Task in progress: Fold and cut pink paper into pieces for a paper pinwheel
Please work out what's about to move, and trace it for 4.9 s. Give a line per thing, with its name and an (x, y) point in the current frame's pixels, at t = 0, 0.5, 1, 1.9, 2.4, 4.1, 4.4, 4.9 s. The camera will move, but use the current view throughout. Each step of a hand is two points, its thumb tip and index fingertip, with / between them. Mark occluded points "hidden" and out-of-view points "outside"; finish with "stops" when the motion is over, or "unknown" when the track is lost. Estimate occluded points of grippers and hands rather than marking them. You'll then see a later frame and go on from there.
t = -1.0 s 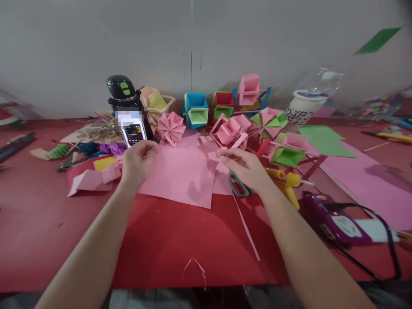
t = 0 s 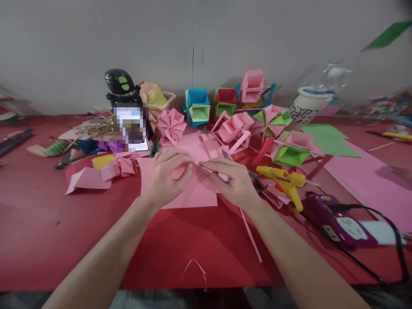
pink paper sheet: (187, 185) (191, 185) (197, 181) (207, 160) (200, 166) (188, 181) (185, 194) (187, 193)
left hand: (190, 165)/(195, 165) (184, 163)/(188, 164) (166, 161)/(168, 162) (188, 161)/(191, 154) (177, 151)/(174, 154) (146, 158)/(144, 142) (177, 164)/(181, 158) (182, 171)/(186, 158)
right hand: (208, 172)/(196, 168) (212, 170)/(199, 165) (225, 155)/(217, 153) (235, 154)/(241, 149) (223, 155)/(220, 163) (218, 168)/(217, 160) (217, 162)/(220, 169) (224, 162)/(232, 170)

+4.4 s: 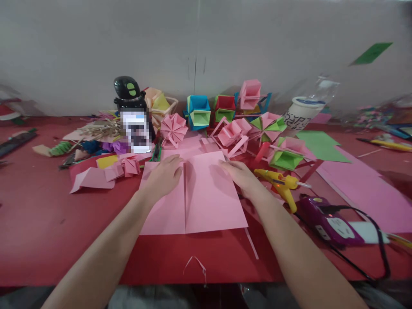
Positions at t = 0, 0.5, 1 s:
right hand: (217, 164)/(220, 171) (224, 165)/(230, 172) (224, 176)/(228, 178)

